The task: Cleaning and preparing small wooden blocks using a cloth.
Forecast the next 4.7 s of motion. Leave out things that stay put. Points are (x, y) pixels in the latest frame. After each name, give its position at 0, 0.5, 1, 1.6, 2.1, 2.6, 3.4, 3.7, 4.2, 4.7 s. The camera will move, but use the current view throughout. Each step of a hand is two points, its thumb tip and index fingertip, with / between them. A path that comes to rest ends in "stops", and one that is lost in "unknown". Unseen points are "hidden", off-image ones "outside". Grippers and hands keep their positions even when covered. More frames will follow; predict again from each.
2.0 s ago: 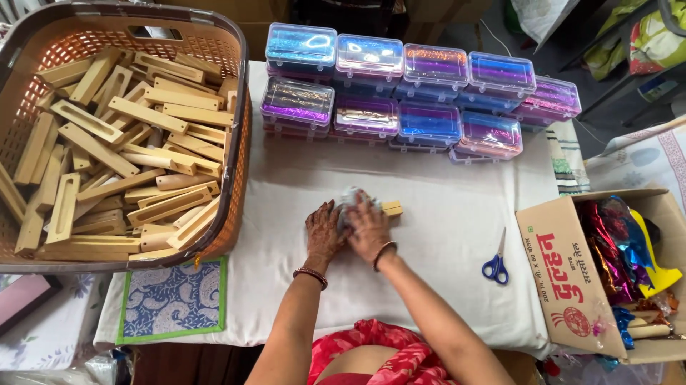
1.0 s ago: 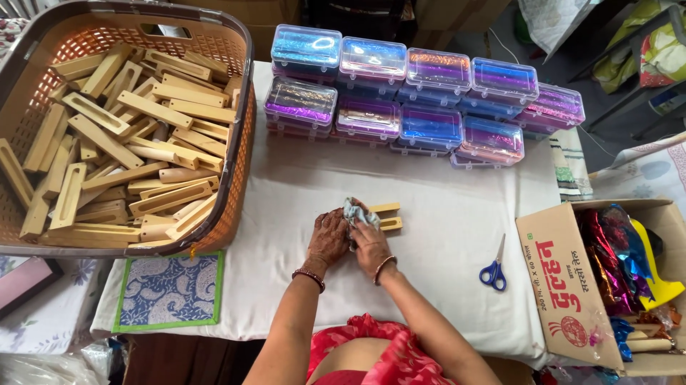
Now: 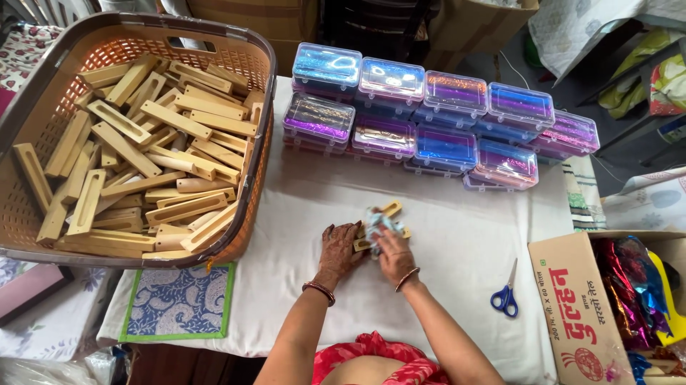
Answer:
light blue patterned cloth: (381, 227) (422, 234) (424, 241) (390, 232) (349, 210) (374, 231) (372, 237) (394, 229) (400, 225) (401, 225)
slotted wooden block: (382, 214) (379, 227) (379, 227) (366, 239) (384, 223) (388, 224) (390, 227) (373, 236) stops
slotted wooden block: (382, 240) (381, 239) (379, 241) (367, 250) (386, 234) (391, 234) (392, 238) (373, 248) (374, 244) (375, 241)
left hand: (367, 253)/(358, 223) (368, 255)/(359, 226) (281, 240)/(303, 224) (372, 258)/(356, 223) (366, 257)/(357, 231) (363, 264)/(355, 222) (362, 262)/(352, 218) (364, 262)/(352, 221) (366, 253)/(354, 216) (366, 251)/(355, 219)
right hand: (387, 247)/(383, 231) (420, 250)/(425, 233) (414, 261)/(422, 240) (384, 256)/(379, 237) (363, 229)/(355, 225) (368, 259)/(368, 239) (380, 256)/(373, 248) (382, 244)/(381, 235) (380, 246)/(384, 225) (390, 239)/(384, 228)

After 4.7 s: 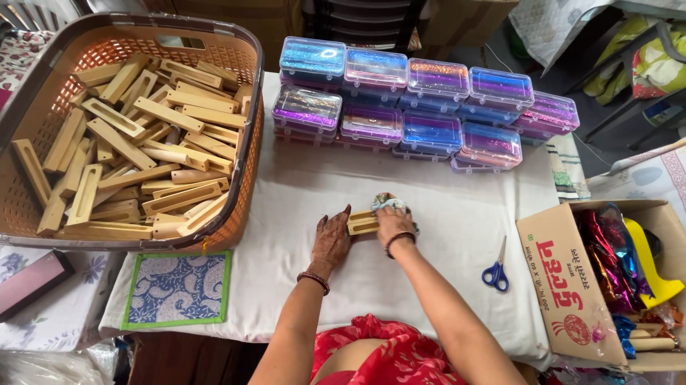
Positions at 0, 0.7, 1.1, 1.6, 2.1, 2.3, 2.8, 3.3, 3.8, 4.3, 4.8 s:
light blue patterned cloth: (391, 209) (397, 207) (387, 207) (368, 212) (370, 215) (371, 215) (367, 214) (385, 213) (401, 207) (388, 209) (382, 211)
slotted wooden block: (367, 217) (369, 216) (364, 216) (382, 212) (384, 211) (382, 212) (383, 211) (360, 217) (370, 216) (362, 215) (354, 218)
slotted wooden block: (368, 227) (370, 226) (364, 225) (383, 223) (385, 222) (384, 223) (385, 221) (360, 228) (371, 227) (362, 226) (355, 228)
right hand: (382, 223)/(375, 213) (393, 223)/(383, 216) (370, 230)/(375, 211) (360, 235)/(355, 217) (360, 238)/(356, 215) (361, 244)/(360, 227) (353, 236)/(353, 225) (367, 235)/(364, 214) (397, 223)/(396, 215) (371, 229)/(371, 217) (359, 226)/(362, 215)

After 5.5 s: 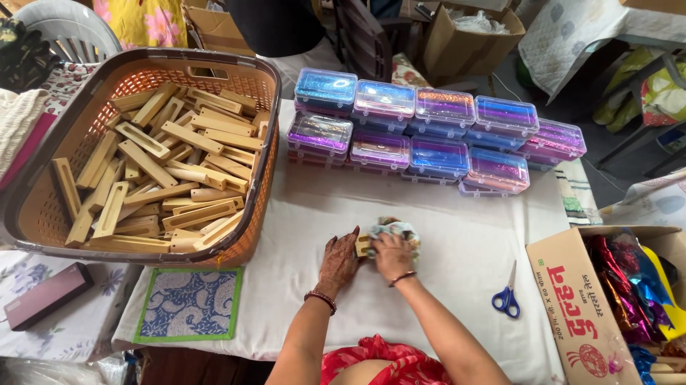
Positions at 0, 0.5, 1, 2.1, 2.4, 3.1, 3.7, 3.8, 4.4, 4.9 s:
light blue patterned cloth: (394, 233) (391, 245) (414, 232) (406, 250) (409, 244) (399, 241) (401, 256) (417, 240) (388, 254) (412, 238)
slotted wooden block: (367, 241) (373, 237) (379, 234) stops
slotted wooden block: (367, 251) (376, 249) (385, 246) (382, 262) (383, 261) (380, 257) (384, 258) stops
left hand: (363, 258)/(355, 226) (361, 258)/(359, 230) (364, 261)/(372, 244) (366, 247)/(376, 251) (372, 252)/(377, 253) (364, 252)/(370, 250) (368, 250)/(372, 251) stops
right hand: (378, 252)/(376, 240) (371, 265)/(366, 254) (407, 250)/(406, 240) (394, 249)/(394, 241) (390, 264)/(392, 246) (387, 266)/(381, 248) (410, 248)/(401, 243) (435, 235)/(427, 226) (395, 255)/(392, 248) (400, 256)/(402, 236)

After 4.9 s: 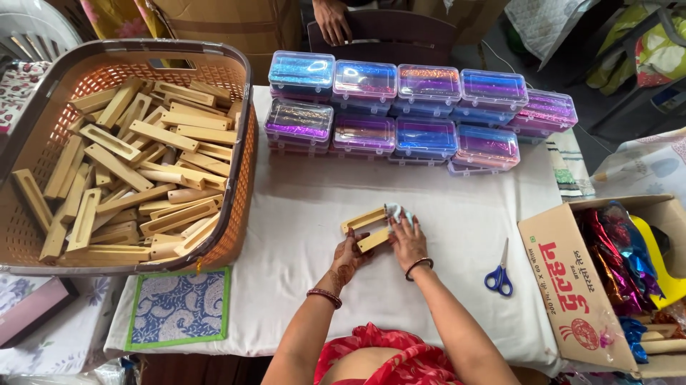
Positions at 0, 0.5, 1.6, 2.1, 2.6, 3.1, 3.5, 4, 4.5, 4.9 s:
light blue patterned cloth: (400, 218) (386, 221) (363, 235) (375, 243) (377, 229) (415, 203) (360, 227) (348, 237) (359, 230) (370, 217)
slotted wooden block: (366, 219) (366, 219) (366, 219) (365, 218) (352, 221) (359, 220) (365, 230) (368, 232) (371, 231) (363, 238)
slotted wooden block: (376, 238) (371, 240) (380, 236) (386, 229) (383, 227) (436, 220) stops
left hand: (350, 231)/(363, 236) (353, 231)/(365, 234) (348, 233)/(360, 235) (356, 235)/(354, 220) (337, 237)/(339, 222) (355, 234)/(354, 227) (340, 230)/(352, 235) (337, 232)/(349, 236) (344, 231)/(352, 237) (349, 235)/(356, 239)
right hand: (389, 238)/(390, 218) (386, 242)/(377, 231) (361, 255)/(357, 248) (380, 259)/(372, 252) (358, 250)/(363, 228) (415, 220)/(409, 204) (359, 250)/(355, 225) (341, 262)/(344, 233) (351, 245)/(358, 221) (369, 232)/(370, 214)

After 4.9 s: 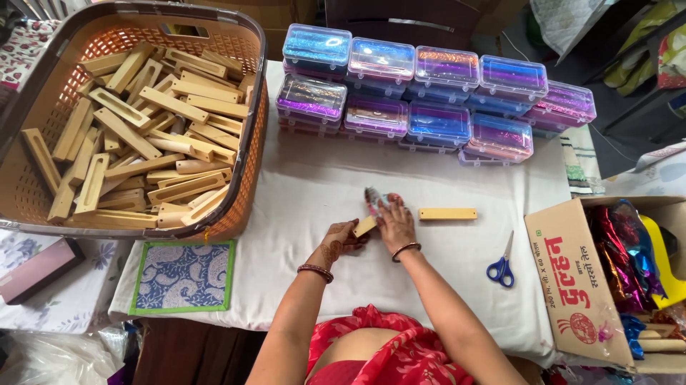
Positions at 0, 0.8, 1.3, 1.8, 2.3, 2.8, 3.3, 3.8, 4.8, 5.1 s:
light blue patterned cloth: (378, 203) (379, 211) (379, 209) (423, 212) (418, 202) (394, 231) (407, 230) (428, 218) (388, 199) (353, 205)
slotted wooden block: (372, 221) (380, 218) (370, 219) (378, 222) (369, 238) (369, 238) (369, 238) (366, 233) (362, 217) (377, 208)
slotted wooden block: (448, 214) (448, 214) (448, 214) (450, 215) (396, 215) (369, 216) (368, 212) (365, 212) (363, 208) (375, 203)
left hand: (356, 220)/(362, 225) (359, 233)/(350, 218) (359, 234)/(351, 220) (359, 237)/(354, 223) (367, 240)/(362, 220) (356, 222)/(354, 216) (360, 221)/(356, 212) (363, 248)/(351, 214) (350, 236)/(347, 197) (355, 236)/(342, 195)
right hand: (377, 218)/(378, 200) (369, 228)/(377, 213) (376, 222)/(376, 214) (434, 208)/(429, 201) (421, 223)/(418, 202) (406, 242)/(403, 238) (404, 248)/(410, 232) (423, 227)/(429, 211) (389, 216)/(387, 206) (350, 234)/(352, 213)

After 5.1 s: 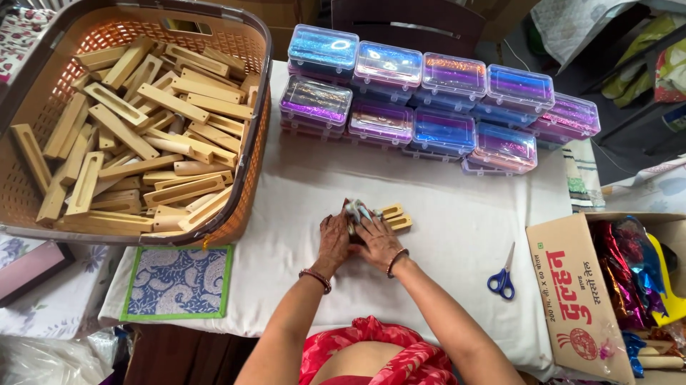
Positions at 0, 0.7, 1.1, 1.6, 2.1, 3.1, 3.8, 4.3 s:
light blue patterned cloth: (359, 215) (368, 225) (380, 212) (392, 211) (402, 207) (399, 207) stops
slotted wooden block: (389, 226) (395, 224) (377, 232) (378, 239) stops
slotted wooden block: (383, 215) (387, 216) (373, 221) stops
left hand: (360, 247)/(348, 205) (361, 247)/(345, 207) (365, 243)/(347, 204) (370, 243)/(349, 207) (369, 246)/(346, 207) (367, 245)/(346, 207) (365, 246)/(348, 208) (372, 243)/(363, 207)
right hand: (356, 245)/(358, 223) (378, 242)/(374, 234) (380, 235)/(376, 220) (386, 227)/(389, 218) (402, 222)/(395, 218) (374, 233)/(383, 206) (366, 232)/(376, 210) (376, 231)/(383, 209)

